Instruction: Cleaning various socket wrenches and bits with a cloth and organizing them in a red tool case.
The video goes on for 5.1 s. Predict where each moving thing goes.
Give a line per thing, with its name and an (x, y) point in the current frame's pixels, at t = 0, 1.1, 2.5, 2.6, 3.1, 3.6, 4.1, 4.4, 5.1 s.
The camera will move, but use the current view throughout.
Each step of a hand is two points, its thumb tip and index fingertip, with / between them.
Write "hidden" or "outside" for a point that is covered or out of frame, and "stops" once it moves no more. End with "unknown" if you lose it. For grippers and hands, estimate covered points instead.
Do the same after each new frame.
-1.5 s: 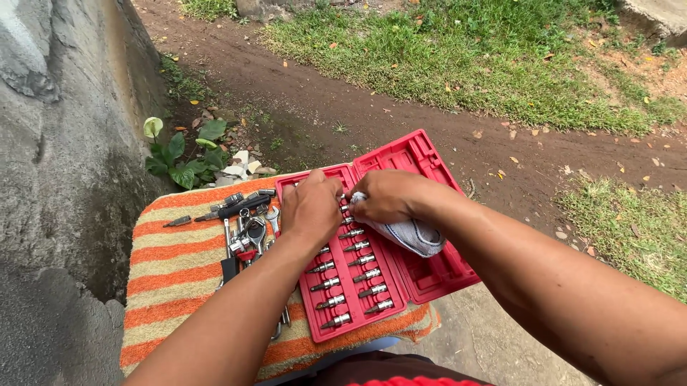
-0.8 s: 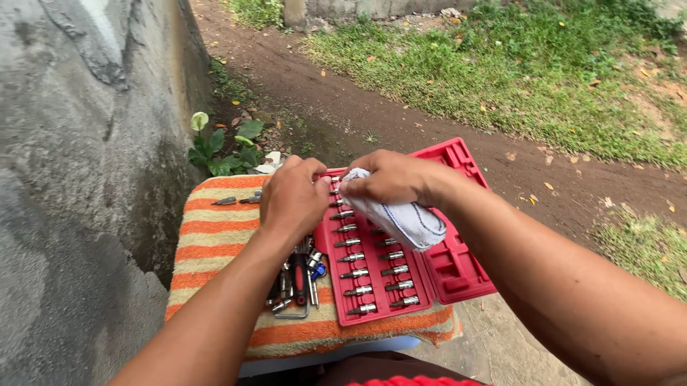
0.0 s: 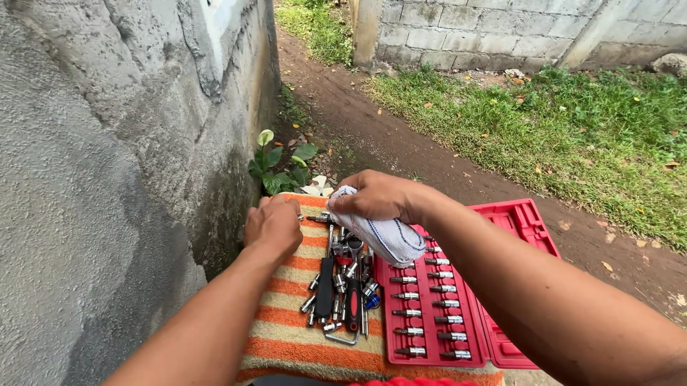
white cloth with blue stripes: (381, 231) (435, 222) (447, 233) (450, 229) (452, 234) (467, 233) (459, 236) (459, 233) (464, 241)
small chrome bit socket: hidden (396, 192) (411, 189) (412, 189) (418, 191) (424, 193) (421, 194) (420, 195) (416, 196)
left hand: (285, 225)/(296, 216) (398, 198)/(403, 193) (404, 194)/(411, 187) (402, 194)/(412, 187) (413, 198)/(417, 193) (418, 193)/(427, 191) (415, 193)/(424, 187) (414, 192)/(421, 190) (408, 199)/(416, 197)
right hand: (329, 206)/(330, 210) (410, 188)/(402, 174) (417, 195)/(406, 182) (425, 185)/(417, 175) (426, 195)/(414, 182) (443, 190)/(435, 176) (431, 198)/(420, 181) (436, 193)/(427, 176) (434, 197)/(423, 185)

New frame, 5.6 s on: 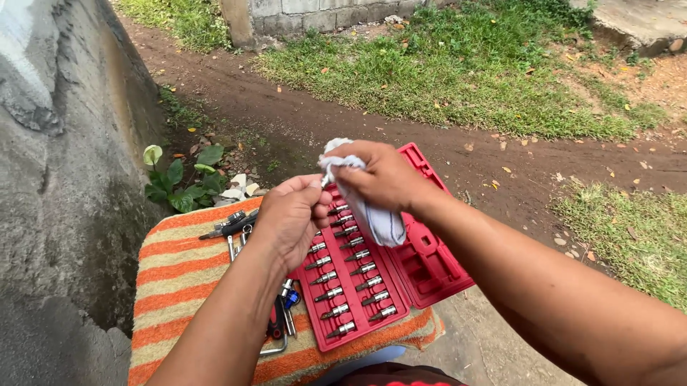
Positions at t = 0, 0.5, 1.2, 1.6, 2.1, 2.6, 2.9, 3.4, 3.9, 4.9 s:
white cloth with blue stripes: (372, 209) (373, 217) (374, 228) (378, 217) (374, 220) (369, 225) (370, 222) (367, 222) (373, 221) (371, 211)
right hand: (334, 170)/(324, 160) (332, 178)/(323, 162) (330, 190)/(319, 176) (338, 173)/(332, 167) (333, 178)/(325, 166) (325, 186)/(315, 174) (328, 182)/(319, 168) (325, 183)/(312, 171) (330, 182)/(319, 168) (329, 163)/(326, 153)

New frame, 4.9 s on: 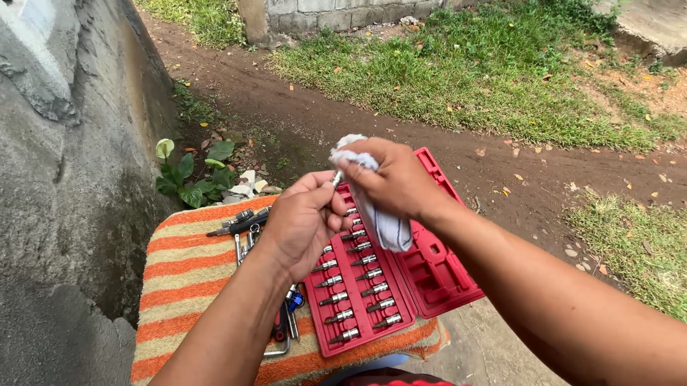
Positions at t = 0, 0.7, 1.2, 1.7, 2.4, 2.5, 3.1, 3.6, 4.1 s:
right hand: (341, 164)/(339, 155) (344, 172)/(341, 166) (342, 169)/(341, 161) (334, 185)/(330, 175) (336, 173)/(335, 165) (341, 166)/(340, 160) (341, 168)/(341, 162) (333, 182)/(329, 172) (338, 171)/(335, 162)

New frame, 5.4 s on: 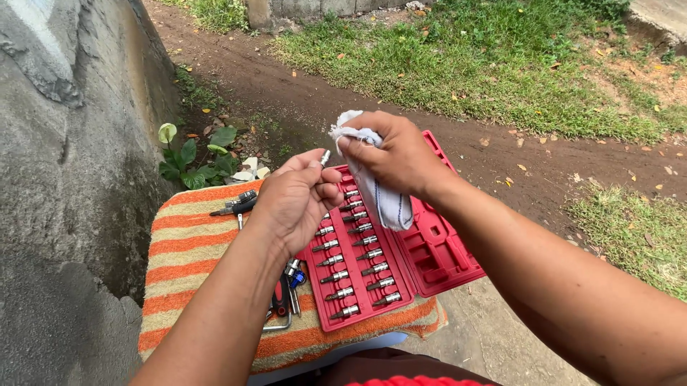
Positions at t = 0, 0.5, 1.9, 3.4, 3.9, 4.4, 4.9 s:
white cloth with blue stripes: (383, 193) (375, 203) (375, 212) (373, 202) (381, 217) (379, 218) (373, 207)
small chrome bit socket: (324, 159) hidden hidden hidden hidden (334, 173) (328, 170)
left hand: (317, 161)/(324, 151) (320, 161)/(328, 160) (325, 170)/(328, 162) (329, 169)/(332, 166) (339, 182)/(333, 158) (337, 179)/(330, 152) (323, 175)/(339, 168)
right hand: (344, 143)/(341, 137) (334, 164)/(326, 151) (336, 155)/(343, 155) (334, 158)/(330, 151) (342, 168)/(337, 180) (341, 168)/(342, 178) (344, 164)/(335, 157)

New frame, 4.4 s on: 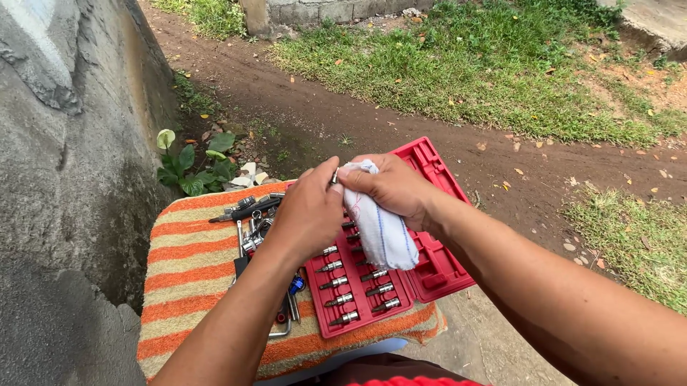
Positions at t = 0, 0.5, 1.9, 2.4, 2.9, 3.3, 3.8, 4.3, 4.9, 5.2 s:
white cloth with blue stripes: (379, 223) (373, 212) (394, 231) (390, 232) (388, 231) (385, 232) (374, 242) (373, 236) (375, 254) (371, 264)
small chrome bit socket: (334, 178) (328, 175) (346, 188) hidden hidden hidden hidden hidden hidden hidden
left hand: (338, 184)/(330, 157) (323, 180)/(339, 173) (334, 195)/(339, 188) (331, 200)/(337, 186) (330, 199)/(335, 187) (329, 197)/(334, 188) (278, 209)/(275, 202) (241, 221)/(240, 217) (264, 240)/(265, 236) (250, 248)/(253, 244)
right hand: (342, 173)/(342, 183) (344, 169)/(335, 162) (354, 208)/(341, 193) (351, 206)/(341, 188) (350, 209)/(348, 207) (348, 208)/(346, 205) (329, 216)/(330, 217) (328, 210)/(327, 211) (345, 228)/(332, 223) (342, 245)/(326, 232)

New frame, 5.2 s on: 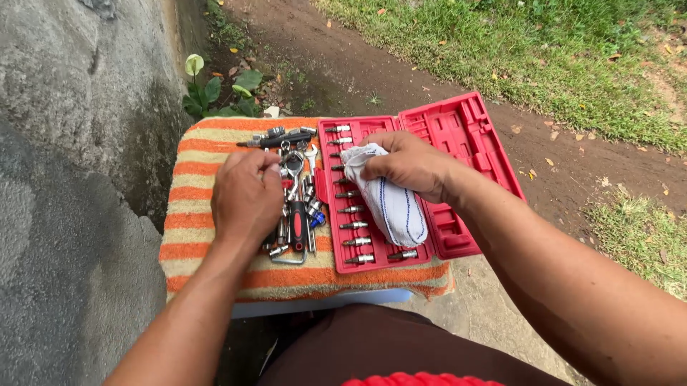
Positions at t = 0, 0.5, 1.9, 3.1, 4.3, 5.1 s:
white cloth with blue stripes: (389, 200) (360, 220) (365, 230) (391, 218) (453, 193) (399, 201)
black-handled socket driver: (256, 175) (256, 175) (246, 198) (246, 253) (219, 208) (219, 208)
left hand: (274, 167)/(277, 165) (248, 172)/(253, 166) (249, 208)/(237, 215) (289, 207)/(283, 186) (327, 186)/(332, 167) (359, 174)/(351, 149)
right hand: (364, 177)/(349, 164) (327, 191)/(307, 183) (318, 211)/(296, 202) (355, 193)/(329, 184) (425, 159)/(415, 159) (375, 171)/(367, 162)

